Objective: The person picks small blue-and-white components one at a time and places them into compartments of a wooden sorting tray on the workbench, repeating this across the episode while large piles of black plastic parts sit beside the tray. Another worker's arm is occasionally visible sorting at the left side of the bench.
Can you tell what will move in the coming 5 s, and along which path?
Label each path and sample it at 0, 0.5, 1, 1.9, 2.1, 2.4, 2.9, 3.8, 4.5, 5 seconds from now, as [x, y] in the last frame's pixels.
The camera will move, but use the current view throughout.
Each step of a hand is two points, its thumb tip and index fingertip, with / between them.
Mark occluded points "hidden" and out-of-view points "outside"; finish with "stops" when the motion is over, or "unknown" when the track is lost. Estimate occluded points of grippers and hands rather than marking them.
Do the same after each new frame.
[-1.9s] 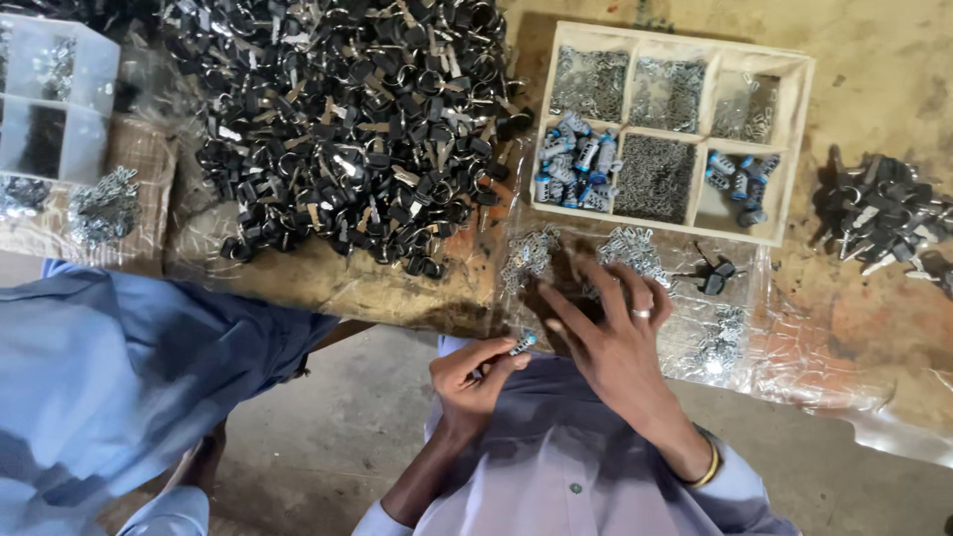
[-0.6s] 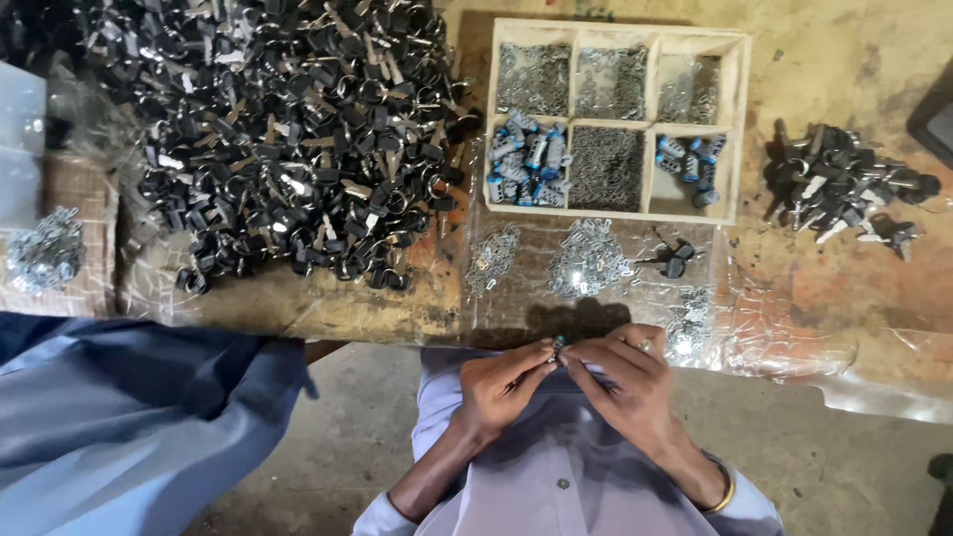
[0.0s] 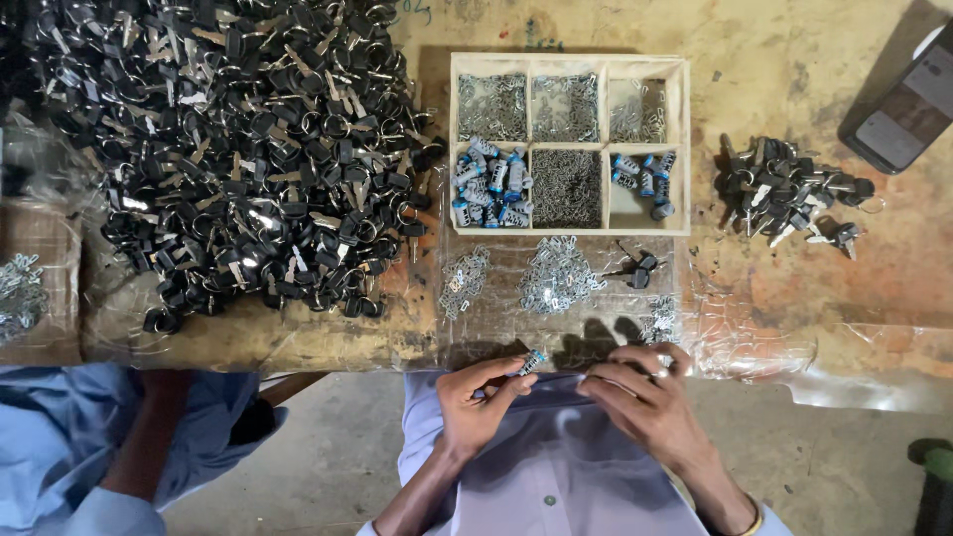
blue-tipped lock cylinder: [532, 362] [541, 364] [560, 387] [543, 362] [545, 366] [543, 363] [544, 361] [552, 361] [543, 354] [534, 356]
black-headed keys on a ring: [640, 271] [640, 271] [640, 271] [640, 271] [640, 271] [640, 271] [640, 271] [640, 271] [692, 337] [588, 351]
left hand: [527, 380]/[517, 363] [534, 380]/[527, 364] [550, 404]/[545, 387] [535, 379]/[530, 365] [536, 379]/[531, 364] [534, 379]/[528, 363] [534, 378]/[528, 359] [540, 379]/[538, 368] [535, 357]/[535, 341] [533, 361]/[528, 343]
right hand: [593, 397]/[583, 382] [552, 380]/[557, 362] [621, 393]/[628, 366] [552, 384]/[557, 369] [590, 377]/[586, 352] [625, 387]/[611, 371] [600, 407]/[600, 389] [557, 383]/[568, 350] [672, 328]/[690, 316] [569, 359]/[569, 337]

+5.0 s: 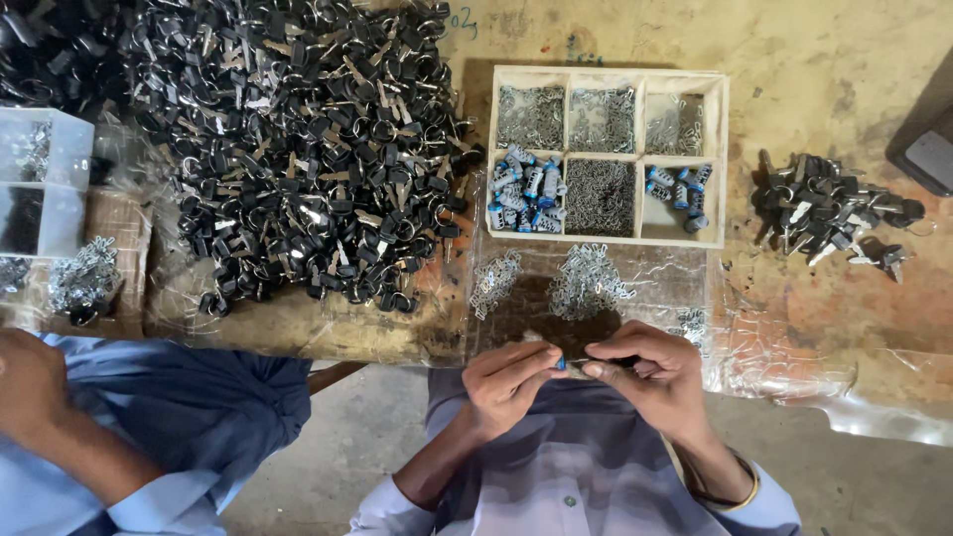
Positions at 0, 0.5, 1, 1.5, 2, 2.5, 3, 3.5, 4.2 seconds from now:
blue-tipped lock cylinder: [558, 363] [572, 393] hidden hidden hidden hidden hidden hidden hidden
black-headed keys on a ring: hidden hidden hidden [814, 265] [750, 277] [716, 284] [680, 292] stops
blue-tipped lock cylinder: hidden hidden hidden hidden hidden hidden [648, 171] [572, 200] [586, 210]
left hand: [557, 368]/[553, 349] [577, 396]/[566, 377] [589, 398]/[577, 366] [597, 388]/[597, 366] [612, 214]/[641, 202] [630, 198]/[639, 197] [632, 185]/[648, 163] [568, 212]/[572, 183] [583, 225]/[575, 200]
right hand: [594, 369]/[594, 347] [603, 413]/[606, 403] [865, 228]/[871, 216] [823, 255]/[834, 241] [741, 286]/[781, 240] [667, 290]/[663, 261] [649, 232]/[646, 212] [604, 205]/[601, 189] [612, 209]/[603, 195]

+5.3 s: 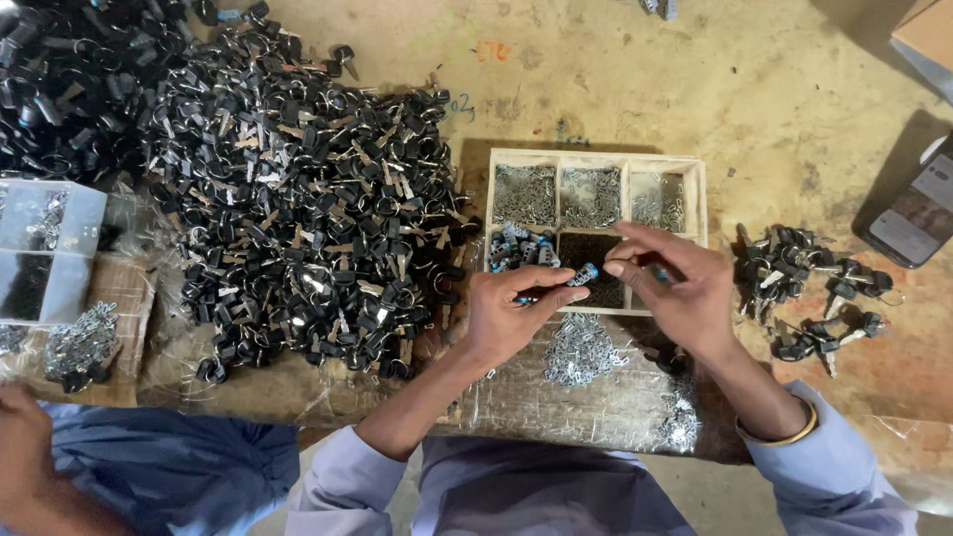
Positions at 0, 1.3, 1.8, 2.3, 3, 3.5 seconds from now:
right hand: [614, 267]/[610, 248] [605, 273]/[600, 259] [593, 278]/[585, 268] [601, 280]/[592, 266] [601, 296]/[594, 274] [600, 296]/[593, 275]

